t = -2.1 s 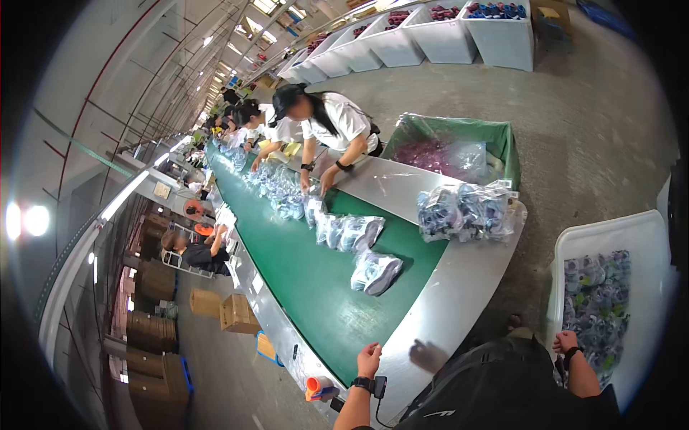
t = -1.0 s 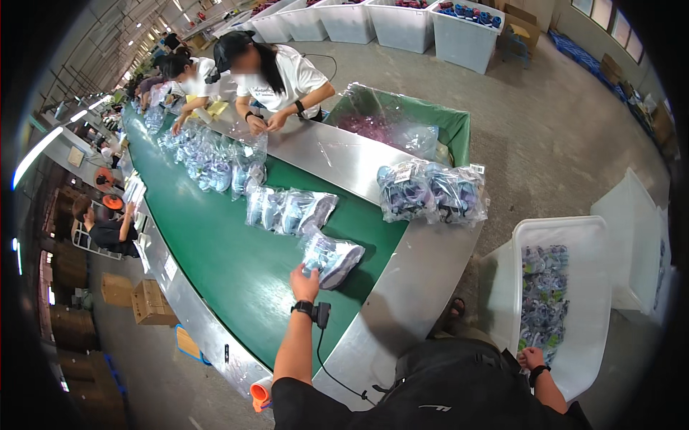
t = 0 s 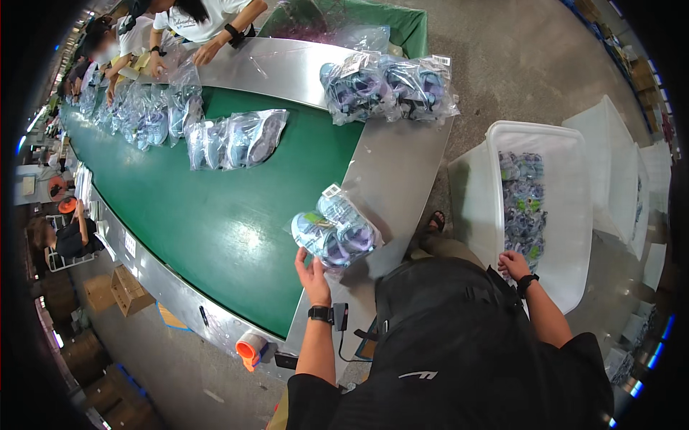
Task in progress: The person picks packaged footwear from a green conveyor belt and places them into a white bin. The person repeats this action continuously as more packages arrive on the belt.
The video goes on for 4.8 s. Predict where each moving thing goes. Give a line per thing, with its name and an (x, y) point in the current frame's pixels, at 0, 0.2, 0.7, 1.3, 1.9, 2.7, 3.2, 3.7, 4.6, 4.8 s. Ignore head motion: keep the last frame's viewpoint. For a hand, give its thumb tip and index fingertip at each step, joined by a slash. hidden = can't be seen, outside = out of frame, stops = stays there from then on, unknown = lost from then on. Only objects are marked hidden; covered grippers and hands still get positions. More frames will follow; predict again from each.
bagged pair of light blue shoes: (336, 229) (336, 224) (367, 209) (372, 220) stops
bagged pair of light blue shoes: (256, 137) (256, 137) (256, 137) (256, 137) (275, 141) (301, 182) (311, 175) (316, 169) (315, 164) (311, 163)
left hand: (322, 261)/(303, 249) (335, 242)/(302, 232) (350, 230)/(324, 210) (285, 184)/(272, 180) (281, 164)/(260, 165) (309, 205)/(277, 203) (301, 193)/(272, 185) (295, 191)/(267, 181) (317, 195)/(309, 162) (324, 199)/(334, 164)
right hand: (501, 256)/(500, 258) (495, 250)/(494, 251) (497, 259)/(494, 260) (505, 266)/(503, 268) (505, 259)/(503, 259) (499, 251)/(497, 253) (497, 262)/(494, 263) (504, 278)/(502, 279) (507, 268)/(505, 269) (505, 269)/(503, 269)

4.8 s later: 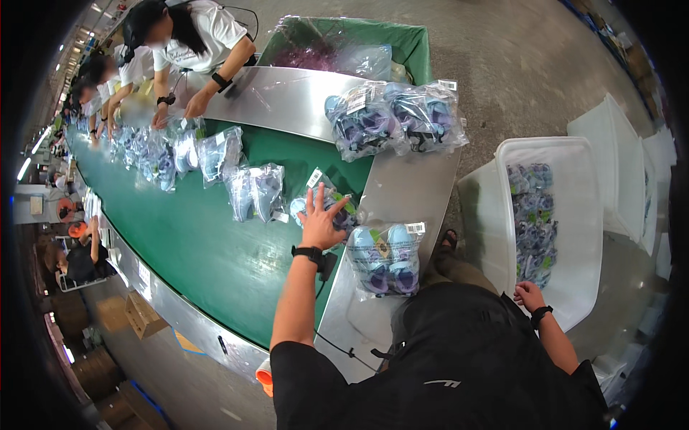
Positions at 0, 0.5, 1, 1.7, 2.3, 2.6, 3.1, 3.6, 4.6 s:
bagged pair of light blue shoes: (384, 258) (384, 258) (384, 258) (384, 258) (384, 258) (384, 258) (384, 258) (384, 258) (432, 235)
bagged pair of light blue shoes: (325, 206) (299, 206) (306, 210) (374, 199) (530, 260) (537, 278) hidden hidden hidden
left hand: (339, 234)/(346, 199) (312, 218)/(306, 192) (296, 220)/(276, 230) (338, 202)/(357, 198) (522, 249)/(516, 235) (497, 253)/(492, 237) (430, 268)/(424, 256) (362, 280)/(332, 280) (415, 257)/(409, 234)
right hand: (518, 287)/(516, 287) (525, 272)/(523, 272) (520, 276)/(518, 277) (514, 268)/(509, 267) (532, 264)/(521, 249) (539, 281)/(535, 277) (550, 293)/(538, 292) (542, 244)/(536, 244) (470, 251)/(462, 227)

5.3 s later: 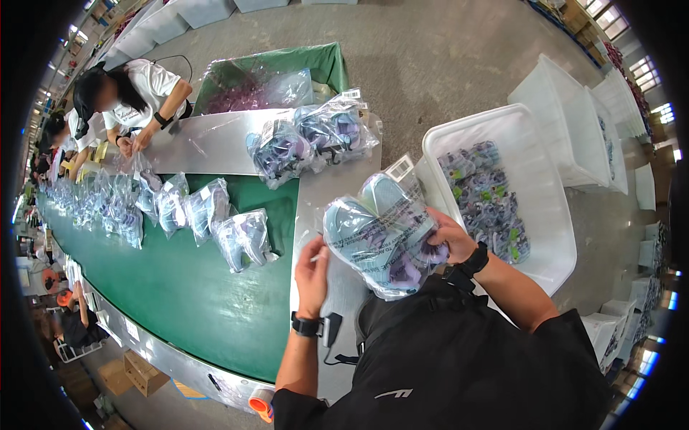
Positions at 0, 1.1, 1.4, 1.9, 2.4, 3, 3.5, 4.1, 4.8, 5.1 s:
bagged pair of light blue shoes: (385, 233) (385, 236) (393, 233) (575, 155) hidden hidden hidden hidden hidden hidden
bagged pair of light blue shoes: (243, 239) (243, 239) (243, 239) hidden hidden (234, 253) (254, 249) (298, 271) (475, 247) (517, 249)
left hand: (328, 254)/(323, 242) (338, 219)/(365, 211) (348, 229)/(370, 223) (322, 256)/(318, 253) (335, 277)/(332, 276) (237, 265)/(220, 267) (266, 268)/(250, 268) (284, 284)/(278, 277) (410, 237)/(413, 238) (475, 239)/(468, 229)
right hand: (434, 242)/(406, 213) (427, 226)/(405, 228) (427, 226)/(410, 232) (589, 172)/(576, 165) (533, 201)/(522, 201) (505, 228)/(498, 232) (496, 234)/(490, 237) (466, 229)/(462, 232) (449, 237)/(446, 226) (486, 243)/(472, 236)

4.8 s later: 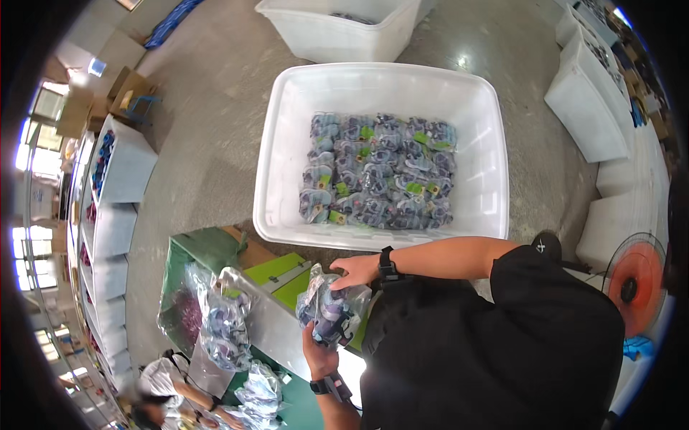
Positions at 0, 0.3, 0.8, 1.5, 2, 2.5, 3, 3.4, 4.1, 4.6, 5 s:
bagged pair of light blue shoes: (333, 304) (364, 259) (430, 170) hidden hidden hidden hidden hidden hidden hidden hidden
bagged pair of light blue shoes: (264, 382) (264, 382) (264, 382) (264, 382) (264, 382) (277, 354) (293, 368) (331, 367) (314, 330) (374, 260) (435, 185)
left hand: (310, 326)/(318, 316) (342, 276)/(338, 263) (337, 301)/(330, 294) (338, 352)/(332, 350) (303, 376)/(299, 381) (278, 360)/(274, 366) (312, 374)/(299, 378) (341, 385)/(332, 387) (302, 338)/(291, 327) (336, 317)/(316, 311) (346, 346)/(340, 343)
right hand: (332, 289)/(333, 270) (366, 246)/(357, 248) (446, 169)/(439, 172) (430, 203)/(431, 205) (413, 198)/(416, 199) (412, 231)/(414, 229) (405, 225)/(407, 222) (379, 243)/(382, 238) (318, 316)/(318, 295) (388, 246)/(386, 233) (454, 189)/(450, 194)

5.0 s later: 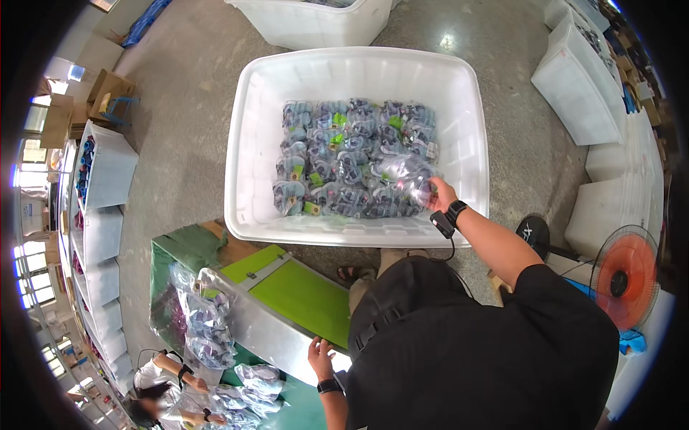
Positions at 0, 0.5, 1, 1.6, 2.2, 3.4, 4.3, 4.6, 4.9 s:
bagged pair of light blue shoes: (261, 378) (261, 378) (261, 378) (273, 364) (265, 355) (278, 339) (412, 195) hidden hidden
left hand: (323, 341)/(318, 337) (323, 361)/(318, 359) (282, 374)/(291, 376) (289, 373)/(286, 376) (278, 362)/(275, 371) (276, 358)/(265, 353) (299, 335)/(293, 327) (298, 355)/(293, 349) (285, 377)/(279, 379)
right hand: (428, 180)/(425, 184) (422, 195)/(419, 206) (394, 199)/(397, 202) (400, 219)/(401, 217) (366, 221)/(367, 216) (312, 281)/(308, 272) (430, 203)/(432, 208) (425, 226)/(425, 229) (403, 223)/(404, 226)

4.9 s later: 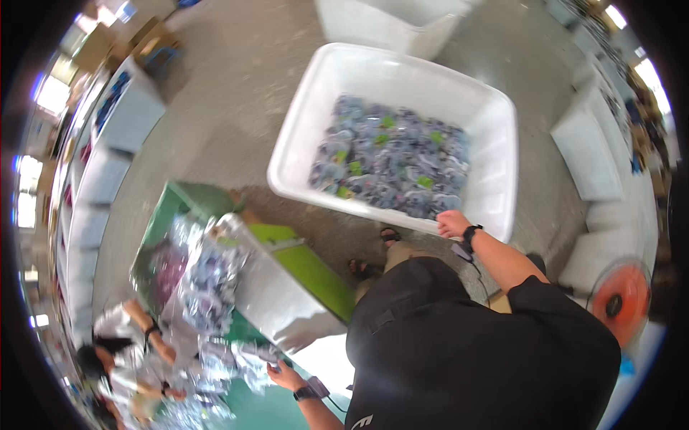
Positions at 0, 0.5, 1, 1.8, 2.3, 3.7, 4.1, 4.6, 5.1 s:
bagged pair of light blue shoes: (258, 364) (274, 345) (298, 336) (308, 295) (342, 260) hidden hidden hidden hidden
bagged pair of light blue shoes: (219, 359) (219, 359) (219, 359) (219, 359) (219, 359) (219, 359) (219, 359) (239, 338) (277, 359)
left hand: (279, 361)/(268, 363) (267, 366)/(267, 368) (309, 361)/(291, 363) (296, 320)/(286, 319) (319, 274)/(326, 265) (352, 354)/(347, 354) (281, 353)/(278, 358) (252, 335)/(246, 351) (306, 359)/(291, 367)
right hand: (439, 218)/(438, 222) (442, 209)/(441, 209) (411, 213)/(410, 210) (353, 254)/(345, 241) (351, 284)/(324, 274) (401, 179)/(402, 171) (433, 193)/(432, 189) (426, 217)/(424, 210) (411, 208)/(409, 201)

